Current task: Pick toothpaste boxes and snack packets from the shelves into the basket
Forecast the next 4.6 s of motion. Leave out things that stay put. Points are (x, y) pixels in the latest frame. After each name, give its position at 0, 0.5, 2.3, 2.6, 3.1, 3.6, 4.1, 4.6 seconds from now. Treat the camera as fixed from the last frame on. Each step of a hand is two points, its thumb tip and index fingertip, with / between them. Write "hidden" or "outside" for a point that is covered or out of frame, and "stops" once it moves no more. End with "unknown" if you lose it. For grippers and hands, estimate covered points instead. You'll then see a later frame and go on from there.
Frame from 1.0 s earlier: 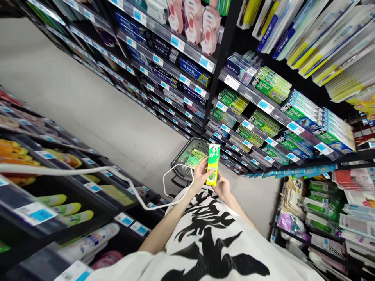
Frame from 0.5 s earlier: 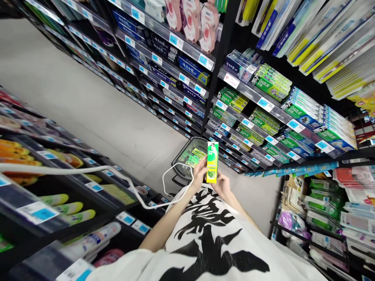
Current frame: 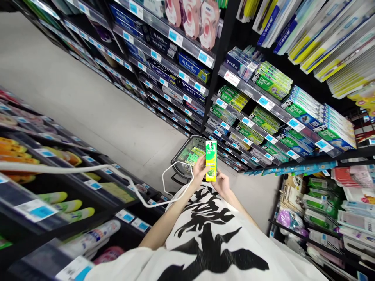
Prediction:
right hand: (216, 178)/(213, 166) (215, 178)/(216, 169) (221, 174)/(226, 167) (221, 174)/(226, 166) (222, 175)/(226, 167) (222, 175)/(227, 167) (221, 174)/(226, 166) (215, 174)/(218, 168)

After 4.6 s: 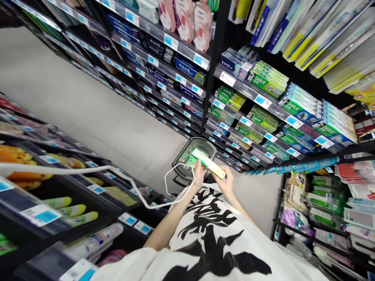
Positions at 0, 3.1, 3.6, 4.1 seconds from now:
left hand: (200, 159)/(206, 157) (215, 158)/(218, 158) (213, 167)/(215, 167) (212, 169)/(213, 169)
right hand: (214, 174)/(217, 168) (234, 98)/(234, 94) (214, 139)/(214, 134) (208, 151)/(207, 146)

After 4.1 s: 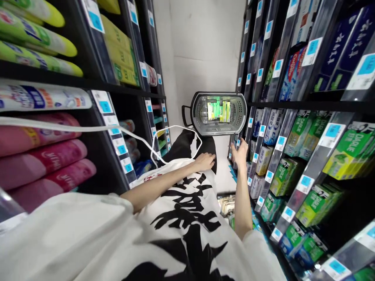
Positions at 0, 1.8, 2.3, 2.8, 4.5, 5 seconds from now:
green, white and lime Darlie tea toothpaste box: hidden (227, 111) (225, 113) (230, 125) (226, 168) hidden
right hand: (233, 145)/(239, 138) (227, 121)/(229, 117) (222, 121)/(227, 121) (233, 133)/(229, 134) outside unknown

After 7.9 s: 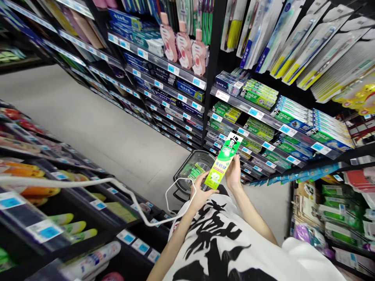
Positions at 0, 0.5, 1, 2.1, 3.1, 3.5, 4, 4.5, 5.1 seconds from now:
left hand: (217, 189)/(209, 172) (214, 188)/(215, 172) (216, 189)/(217, 173) (220, 190)/(216, 174) (220, 191)/(214, 173) (216, 191)/(214, 171) (217, 188)/(213, 174) (218, 189)/(212, 173) (204, 178)/(207, 171)
right hand: (236, 154)/(226, 154) (232, 154)/(227, 154) (238, 154)/(224, 156) (235, 154)/(220, 157) (229, 154)/(223, 155) (230, 154)/(220, 153) (233, 154)/(222, 155) (231, 156)/(228, 156) (229, 158)/(226, 157)

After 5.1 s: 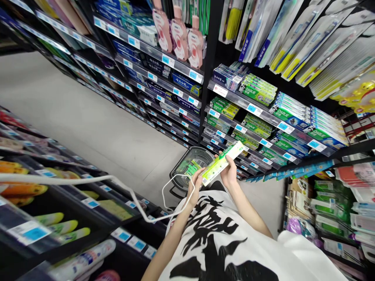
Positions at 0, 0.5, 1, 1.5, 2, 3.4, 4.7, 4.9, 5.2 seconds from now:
green, white and lime Darlie tea toothpaste box: (222, 163) (222, 165) (199, 164) (186, 166) (202, 163) (220, 165) (222, 163) (223, 159) (222, 155)
left hand: (201, 175)/(204, 168) (209, 180)/(211, 174) (212, 182)/(205, 171) (206, 176)/(197, 167) (200, 179)/(206, 174) (203, 173)/(205, 170) (224, 169)/(223, 169) (224, 164)/(225, 166) (219, 158)/(224, 162)
right hand: (227, 155)/(224, 154) (224, 154)/(223, 152) (209, 170)/(205, 164) (208, 173)/(207, 166) (211, 167)/(206, 164) (230, 159)/(222, 162) (223, 172)/(225, 167) (225, 171)/(228, 165) (229, 166)/(229, 163)

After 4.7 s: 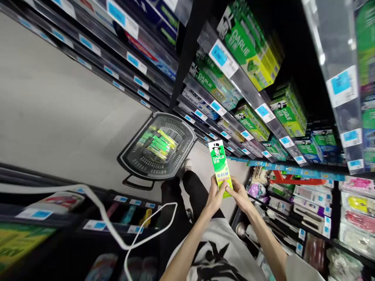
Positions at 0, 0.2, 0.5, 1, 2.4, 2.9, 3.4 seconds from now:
green, white and lime Darlie tea toothpaste box: (221, 168) (222, 160) (223, 154) (220, 147) hidden hidden hidden
left hand: (226, 181)/(222, 176) (226, 172)/(224, 170) (220, 163)/(224, 164) (218, 153)/(217, 151) (217, 182)/(221, 183) (204, 178)/(207, 178) (162, 169)/(163, 166)
right hand: (226, 189)/(225, 176) (229, 186)/(229, 171) (235, 178)/(232, 166) (243, 162)/(229, 162) unknown

